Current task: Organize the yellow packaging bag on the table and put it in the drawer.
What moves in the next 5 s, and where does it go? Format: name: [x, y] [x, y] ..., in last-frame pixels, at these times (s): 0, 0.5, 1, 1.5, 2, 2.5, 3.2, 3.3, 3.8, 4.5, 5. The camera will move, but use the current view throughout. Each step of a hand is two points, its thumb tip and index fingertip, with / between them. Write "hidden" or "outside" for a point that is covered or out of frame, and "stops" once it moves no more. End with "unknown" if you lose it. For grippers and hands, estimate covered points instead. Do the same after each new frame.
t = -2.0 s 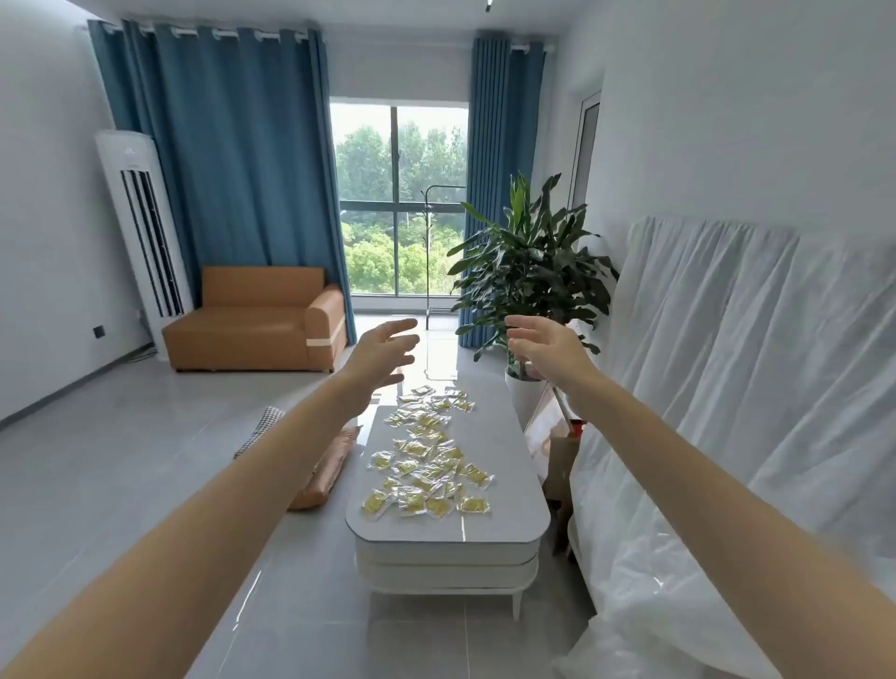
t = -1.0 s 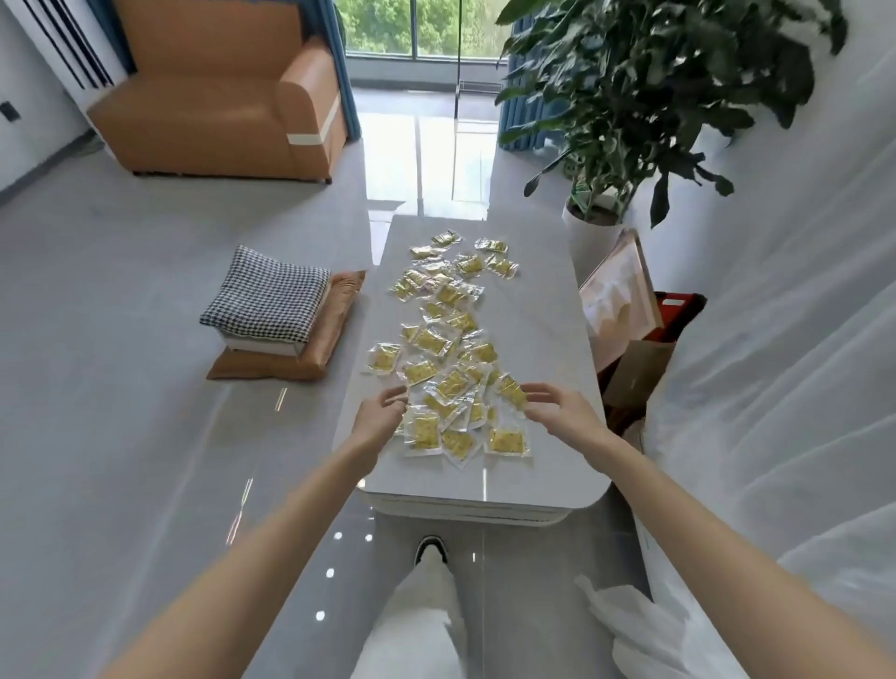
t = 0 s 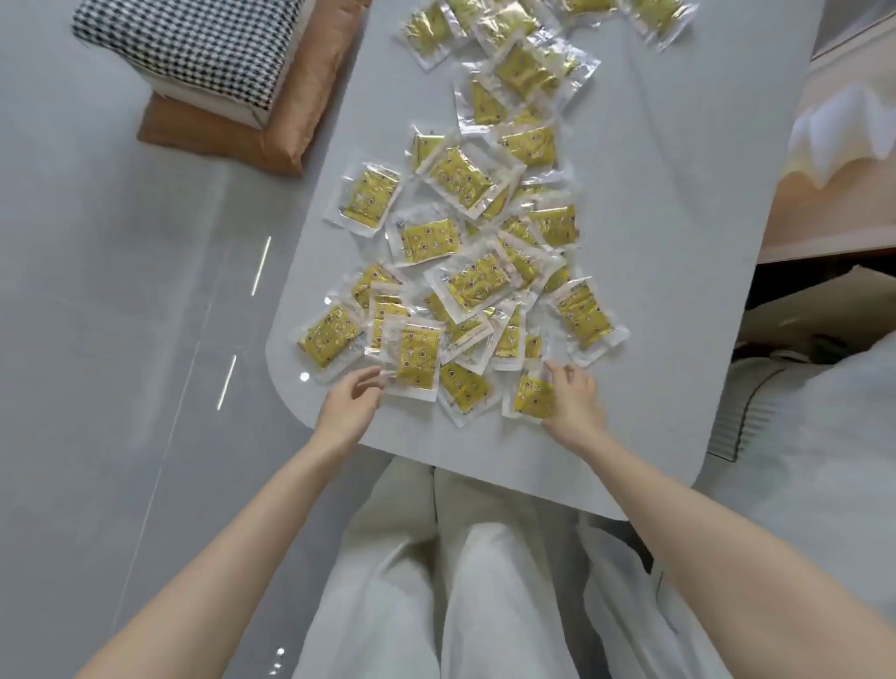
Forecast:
yellow packet in clear wrapper: [533, 396] [526, 412] [503, 392] [443, 376] [428, 377] [377, 363] [376, 377] [363, 378] [138, 372] outside outside
yellow packet in clear wrapper: [416, 357] [416, 357] [417, 355] [408, 368] [408, 374] [355, 364] [347, 379] [331, 379] [59, 381] outside outside
yellow packet in clear wrapper: [465, 386] [465, 386] [465, 386] [465, 386] [465, 386] [465, 386] [465, 397] [469, 387] [304, 343] outside outside
left hand: [372, 387]/[379, 366] [397, 368]/[378, 340] [430, 367]/[374, 332] [406, 369]/[410, 377] [438, 372]/[411, 341] [377, 370]/[362, 358] [375, 392]/[358, 379] [363, 393]/[345, 381] [108, 432]/[109, 401] outside outside
right hand: [549, 419]/[550, 366] [535, 426]/[545, 416] [512, 388]/[522, 377] [443, 348]/[444, 343] [418, 342]/[421, 334] [479, 383]/[511, 382] [463, 400]/[478, 406] [468, 396]/[497, 380] [323, 361]/[343, 365] outside outside

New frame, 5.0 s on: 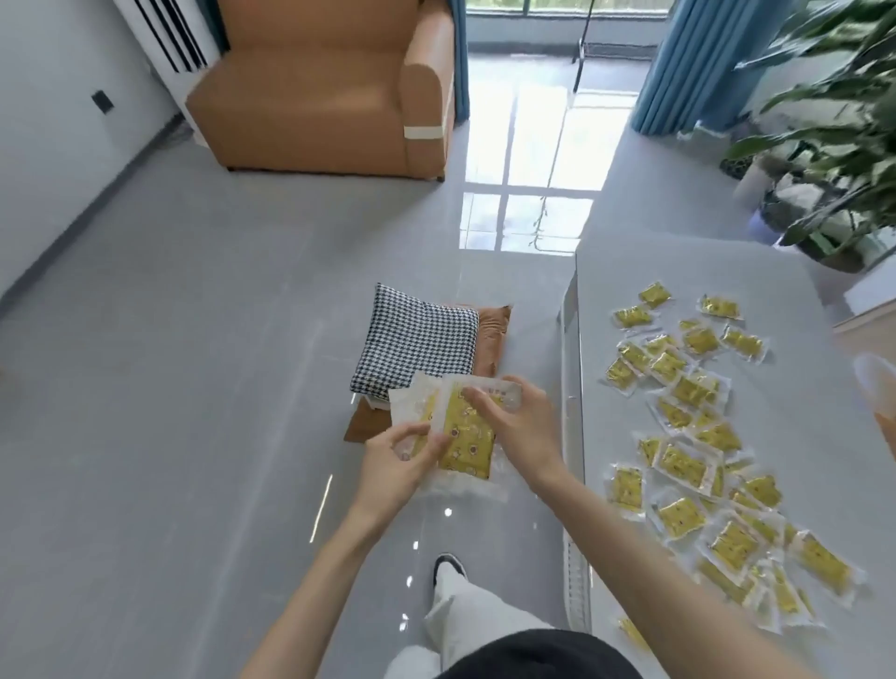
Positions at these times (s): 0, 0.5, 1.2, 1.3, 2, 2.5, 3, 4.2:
yellow packet in clear wrapper: [438, 417] [434, 286] [525, 292] [530, 300] [519, 334] [511, 324] [528, 346] [542, 420]
yellow packet in clear wrapper: [413, 420] [420, 277] [518, 283] [523, 291] [513, 328] [507, 316] [525, 339] [543, 408]
yellow packet in clear wrapper: [470, 431] [451, 289] [537, 292] [542, 300] [529, 337] [518, 329] [535, 355] [541, 461]
white drawer with wood-grain bottom: [571, 413] [571, 413] [571, 413] [571, 413] [569, 405] [547, 395] [539, 398] [539, 398]
left hand: [448, 430]/[436, 422] [445, 294]/[442, 288] [532, 298]/[529, 295] [537, 306]/[534, 304] [524, 342]/[523, 340] [513, 331]/[511, 329] [530, 349]/[528, 353] [538, 411]/[543, 419]
right hand: [464, 385]/[476, 394] [463, 296]/[469, 289] [550, 357]/[561, 354] [550, 366]/[562, 364] [546, 398]/[570, 404] [502, 383]/[507, 381] [533, 372]/[529, 374] [539, 480]/[534, 480]

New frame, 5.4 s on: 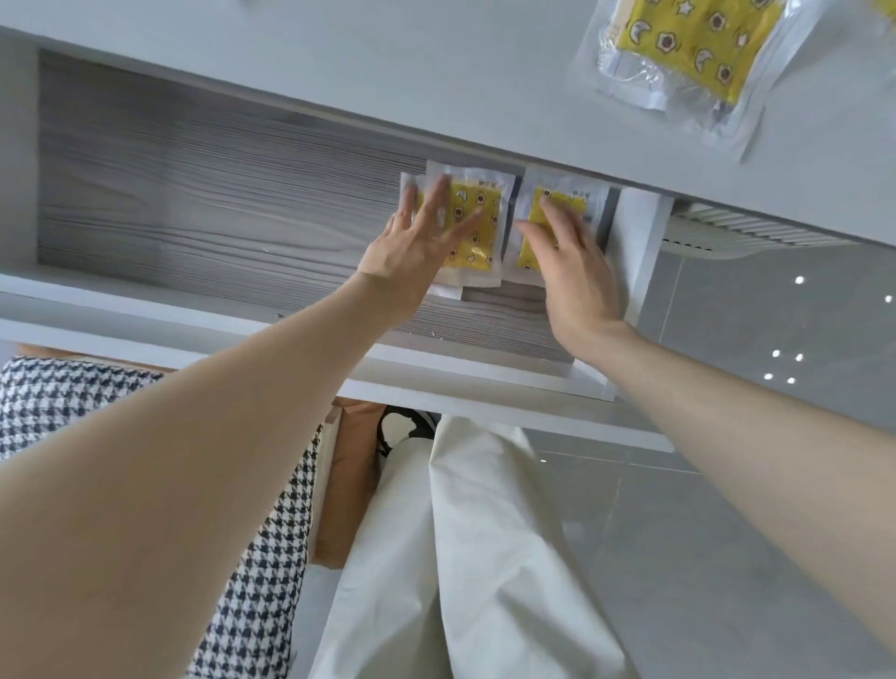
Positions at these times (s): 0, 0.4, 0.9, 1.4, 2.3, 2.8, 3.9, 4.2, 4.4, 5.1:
yellow packet in clear wrapper: [470, 225] [478, 213] [487, 214] [510, 221] [511, 221] [510, 229] [510, 229] [510, 229] [510, 229] hidden
yellow packet in clear wrapper: [428, 235] [423, 222] [428, 223] [452, 215] [451, 211] [450, 219] [450, 219] [450, 219] [450, 219] hidden
yellow packet in clear wrapper: [554, 228] [573, 237] [573, 237] [573, 237] [573, 237] [573, 237] hidden hidden hidden hidden
left hand: [397, 259]/[481, 199] [413, 293]/[407, 177] [416, 258]/[397, 214] [433, 249]/[423, 240] [422, 205]/[407, 184] [348, 259]/[373, 184] unknown
right hand: [568, 283]/[528, 217] [511, 284]/[479, 221] [499, 286]/[440, 226] [517, 284]/[478, 233] [487, 286]/[472, 252] [624, 377]/[552, 266] unknown

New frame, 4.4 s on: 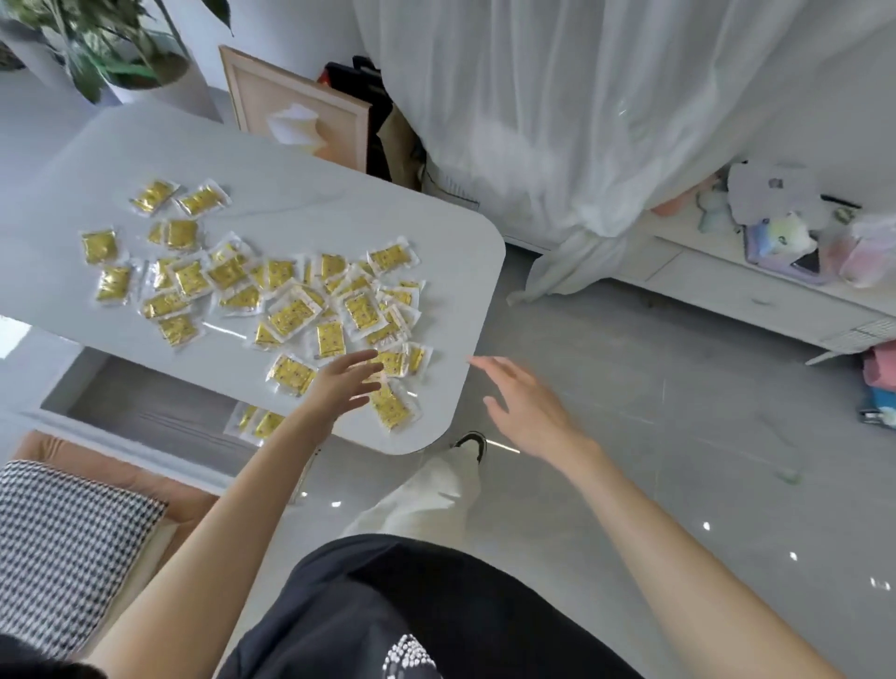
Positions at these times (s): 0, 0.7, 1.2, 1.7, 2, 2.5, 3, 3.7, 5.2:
yellow packet in clear wrapper: [391, 256] [391, 256] [391, 256] [381, 258] [390, 262] [395, 264] [355, 285] [355, 278] [387, 443]
yellow packet in clear wrapper: [361, 312] [361, 312] [361, 312] [361, 312] [361, 312] [359, 305] [366, 316] [361, 320] [382, 571]
yellow packet in clear wrapper: hidden hidden [352, 284] [352, 284] [352, 284] [352, 284] [347, 293] [349, 292] [365, 479]
left hand: [377, 364]/[381, 353] [399, 229]/[396, 230] [396, 256]/[386, 252] [377, 306]/[361, 305] [372, 318]/[356, 320] [370, 304]/[338, 315] [373, 307]/[356, 323] [368, 319]/[356, 327] [405, 576]/[392, 588]
right hand: [491, 389]/[468, 353] [477, 202]/[453, 191] [439, 201]/[420, 198] [390, 258]/[378, 245] [394, 265]/[392, 255] [390, 259]/[391, 261] [353, 282]/[339, 277] [361, 281]/[351, 269] [377, 457]/[375, 450]

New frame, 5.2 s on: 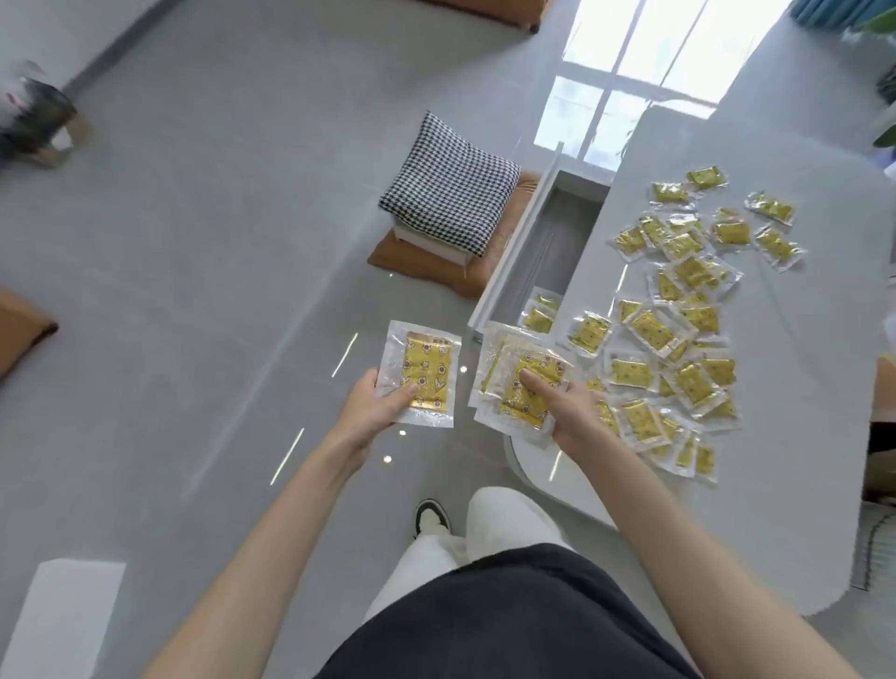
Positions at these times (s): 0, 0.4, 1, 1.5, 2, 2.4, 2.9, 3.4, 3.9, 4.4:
yellow packet in clear wrapper: [529, 388] [484, 299] [518, 203] [523, 230] [528, 282] [541, 299] [545, 292] [546, 293] [534, 332] [535, 333]
yellow packet in clear wrapper: [424, 372] [378, 275] [452, 138] [519, 161] [548, 239] [561, 276] stops
yellow packet in clear wrapper: [497, 368] [461, 278] [511, 192] [530, 223] [537, 274] [550, 291] [552, 288] [554, 284] [552, 291] [550, 293]
left hand: [418, 389]/[411, 378] [368, 284]/[363, 277] [442, 128]/[443, 131] [515, 142]/[516, 147] [546, 225]/[546, 226] [556, 258]/[566, 256] [543, 260]/[559, 266] [531, 275]/[539, 281] [531, 284]/[531, 289] [536, 283]/[533, 290]
right hand: [519, 376]/[524, 376] [475, 285]/[479, 288] [519, 203]/[516, 200] [527, 227]/[524, 232] [546, 268]/[527, 300] [552, 292]/[543, 316] [544, 311]/[542, 310] [533, 296]/[530, 302] [523, 327]/[517, 335] [526, 327]/[519, 332]

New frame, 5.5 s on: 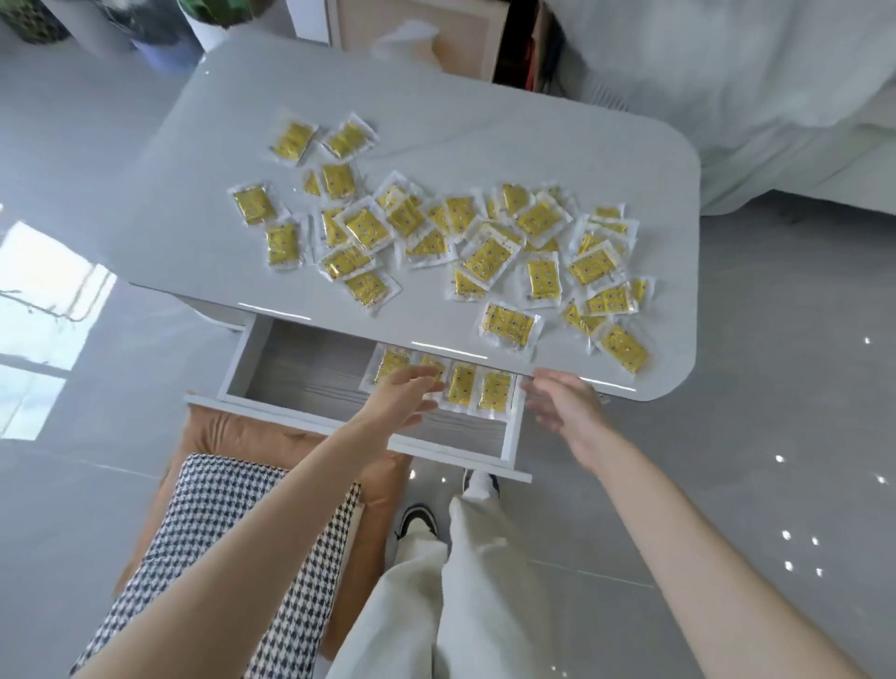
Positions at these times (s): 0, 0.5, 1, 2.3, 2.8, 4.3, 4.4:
yellow packet in clear wrapper: hidden hidden hidden [619, 214] [619, 214] [624, 272] [625, 272]
left hand: [433, 379]/[442, 371] [646, 363]/[643, 351] outside/[870, 287] [700, 218]/[680, 222] [641, 249]/[624, 248] [631, 256]/[624, 265] [633, 253]/[625, 265]
right hand: [533, 379]/[529, 370] [769, 372]/[755, 358] outside [715, 168]/[697, 176] [622, 224]/[616, 218] [623, 232]/[608, 213] [631, 226]/[619, 213]

